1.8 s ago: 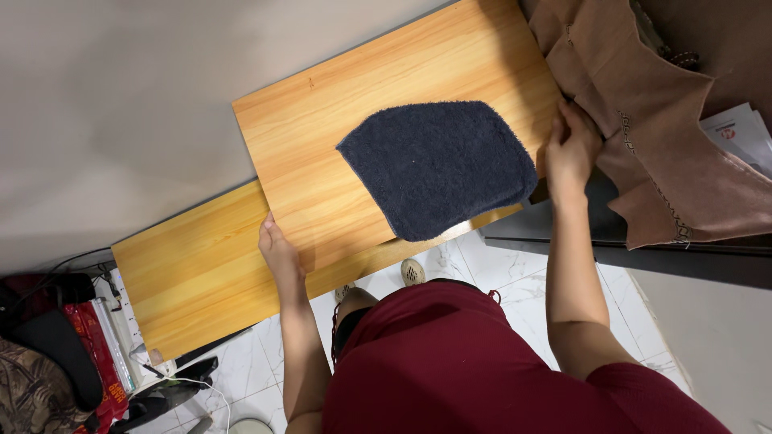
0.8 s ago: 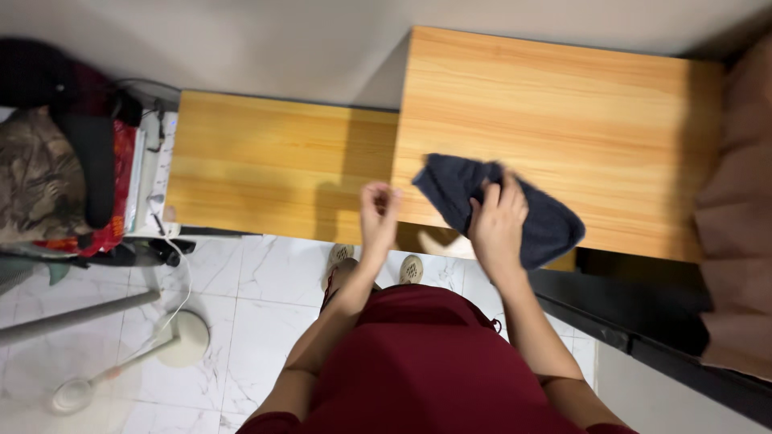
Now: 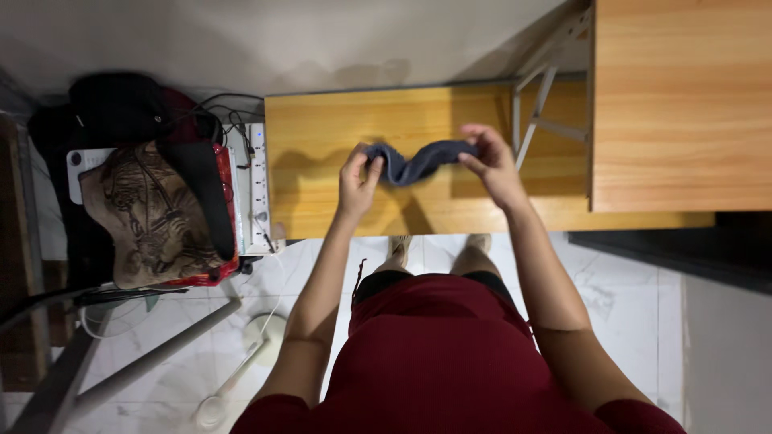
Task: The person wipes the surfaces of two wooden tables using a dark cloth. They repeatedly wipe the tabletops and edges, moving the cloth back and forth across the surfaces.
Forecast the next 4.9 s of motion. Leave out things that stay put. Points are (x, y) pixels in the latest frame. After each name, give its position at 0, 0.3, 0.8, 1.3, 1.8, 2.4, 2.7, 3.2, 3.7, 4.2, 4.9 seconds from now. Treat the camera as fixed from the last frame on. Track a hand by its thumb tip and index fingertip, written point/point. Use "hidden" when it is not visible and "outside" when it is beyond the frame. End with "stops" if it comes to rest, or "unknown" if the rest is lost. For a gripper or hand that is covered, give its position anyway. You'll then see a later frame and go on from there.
dark navy cloth: (419, 162) (421, 164) (418, 166) (422, 137) (477, 100) (483, 108) (475, 106) (482, 107) (462, 129) (424, 169) (420, 142)
left hand: (381, 163)/(383, 157) (376, 201)/(382, 193) (413, 176)/(407, 155) (430, 119)/(427, 116) (494, 117)/(504, 98) (501, 118)/(504, 105) (490, 118)/(494, 104) (498, 119)/(504, 105) (470, 137)/(479, 122) (421, 179)/(434, 172) (347, 225)/(334, 207)
right hand: (458, 157)/(461, 131) (453, 203)/(448, 198) (499, 174)/(495, 161) (577, 111)/(584, 85) (580, 108)/(586, 81) (571, 112)/(578, 92) (571, 112)/(577, 92) (572, 109)/(579, 88) (577, 108)/(585, 86) (584, 95)/(599, 69) (424, 132)/(410, 125)

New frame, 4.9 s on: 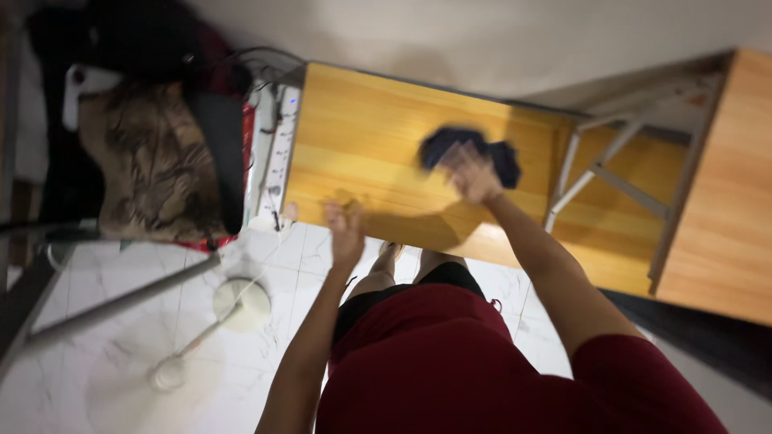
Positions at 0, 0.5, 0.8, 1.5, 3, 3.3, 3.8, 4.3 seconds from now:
dark navy cloth: (469, 157) (394, 189) (455, 132) (352, 135) (460, 212) (449, 223) (338, 128) (324, 149)
left hand: (367, 223)/(358, 201) (357, 230)/(316, 213) (359, 232)/(320, 212) (360, 234)/(322, 213) (354, 227)/(327, 211) (350, 240)/(315, 217) (312, 254)/(315, 241) (319, 235)/(317, 216)
right hand: (479, 149)/(468, 138) (396, 221)/(386, 206) (415, 155)/(428, 129) (343, 165)/(333, 139) (461, 232)/(453, 203) (427, 235)/(425, 209) (328, 160)/(315, 136) (326, 174)/(309, 153)

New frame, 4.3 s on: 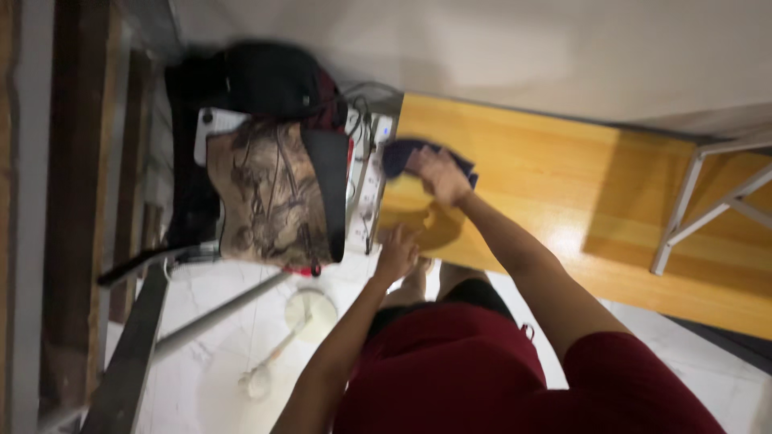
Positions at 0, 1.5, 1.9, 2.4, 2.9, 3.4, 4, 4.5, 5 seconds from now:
dark navy cloth: (427, 163) (619, 178) (491, 230) (491, 218) (559, 247) (694, 327) (567, 203) (433, 157) (605, 160)
left hand: (417, 249)/(416, 229) (435, 239)/(412, 186) (430, 230)/(407, 176) (430, 227)/(404, 174) (434, 229)/(411, 174) (436, 225)/(416, 173) (428, 229)/(409, 198) (422, 240)/(407, 211) (429, 244)/(407, 213)
right hand: (427, 187)/(412, 166) (593, 178)/(604, 154) (494, 254)/(485, 232) (494, 248)/(479, 222) (551, 269)/(548, 242) (665, 314)/(686, 289) (557, 206)/(557, 184) (432, 179)/(425, 155) (568, 148)/(596, 138)

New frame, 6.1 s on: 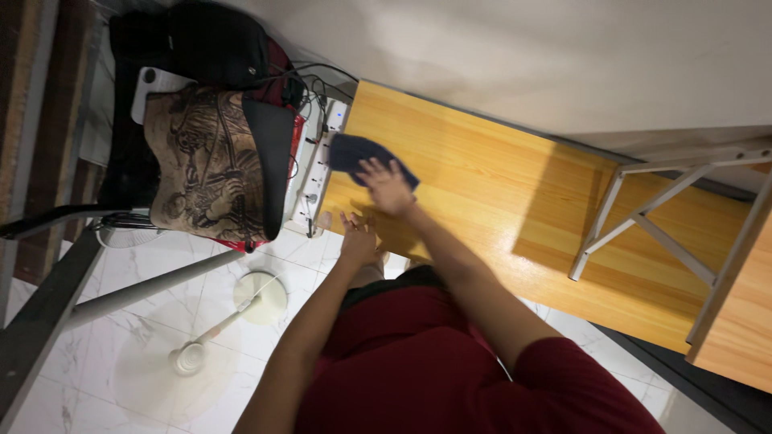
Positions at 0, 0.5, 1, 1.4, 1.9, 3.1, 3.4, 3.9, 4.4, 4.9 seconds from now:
dark navy cloth: (369, 162) (509, 179) (381, 119) (425, 177) (373, 164) (469, 230) (492, 255) (653, 330) (637, 306) (689, 350)
left hand: (385, 249)/(368, 213) (378, 251)/(373, 217) (357, 252)/(353, 236) (352, 243)/(353, 239) (367, 241)/(371, 216) (371, 224)/(367, 191) (372, 228)/(380, 201) (511, 290)/(533, 278) (587, 311)/(598, 293) (598, 268)/(591, 256)
right hand: (377, 189)/(369, 168) (479, 180)/(495, 158) (369, 149)/(361, 123) (442, 191)/(429, 173) (373, 195)/(362, 177) (445, 250)/(456, 232) (485, 292)/(485, 270) (633, 359)/(645, 341) (635, 331)/(629, 308) (702, 366)/(715, 351)

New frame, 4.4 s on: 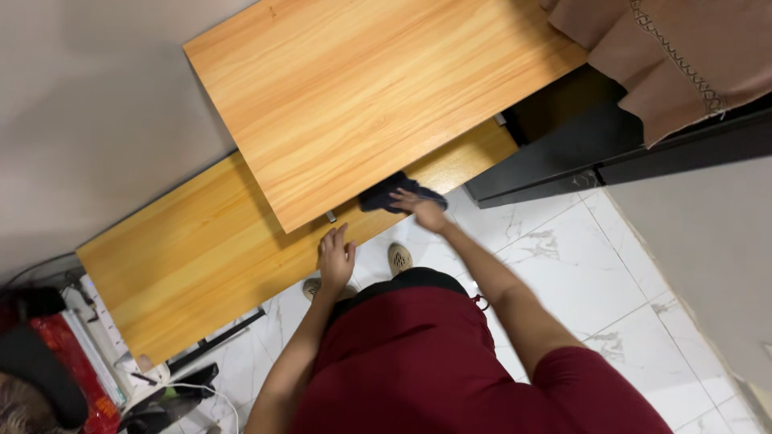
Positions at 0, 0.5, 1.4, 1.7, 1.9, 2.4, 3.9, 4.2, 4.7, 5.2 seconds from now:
dark navy cloth: (398, 195) (452, 183) (387, 67) (347, 59) (270, 111) (318, 57) (268, 92) outside (294, 98) (300, 53)
left hand: (352, 245)/(342, 227) (292, 223)/(299, 215) (252, 135)/(236, 124) (254, 139)/(235, 126) (250, 141)/(227, 132) (252, 140)/(254, 130) (254, 143)/(255, 134) (252, 141)/(255, 132) (250, 140)/(237, 128) (249, 135)/(238, 119)
right hand: (421, 210)/(396, 202) (470, 182)/(466, 164) (365, 77)/(357, 48) (315, 69)/(318, 36) (265, 120)/(252, 100) (301, 67)/(298, 41) (262, 99)/(254, 75) outside (292, 101)/(281, 85) (284, 71)/(281, 35)

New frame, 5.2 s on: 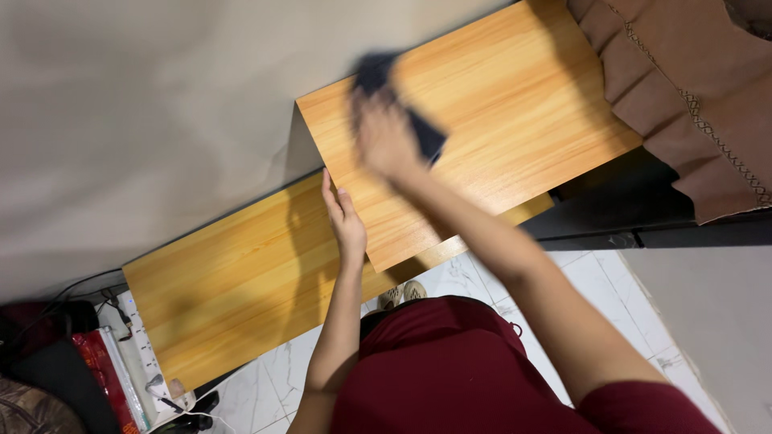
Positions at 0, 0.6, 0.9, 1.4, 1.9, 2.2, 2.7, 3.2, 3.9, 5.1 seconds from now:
dark navy cloth: (394, 111) (530, 131) (448, 185) (462, 132) (406, 84) (407, 181) (385, 95) (413, 202) (446, 195) (409, 188)
left hand: (341, 190)/(328, 171) (341, 187)/(325, 169) (343, 187)/(327, 167) (349, 187)/(334, 168) (344, 187)/(331, 170) (340, 187)/(329, 169) (333, 185)/(323, 168) (332, 186)/(321, 168) (345, 184)/(334, 165) outside
right hand: (376, 127)/(378, 93) (497, 150)/(513, 119) (454, 212)/(447, 191) (450, 157)/(448, 128) (378, 108)/(383, 77) (397, 215)/(384, 191) (361, 123)/(362, 89) (434, 252)/(406, 239) (453, 235)/(429, 225) (409, 231)/(395, 216)

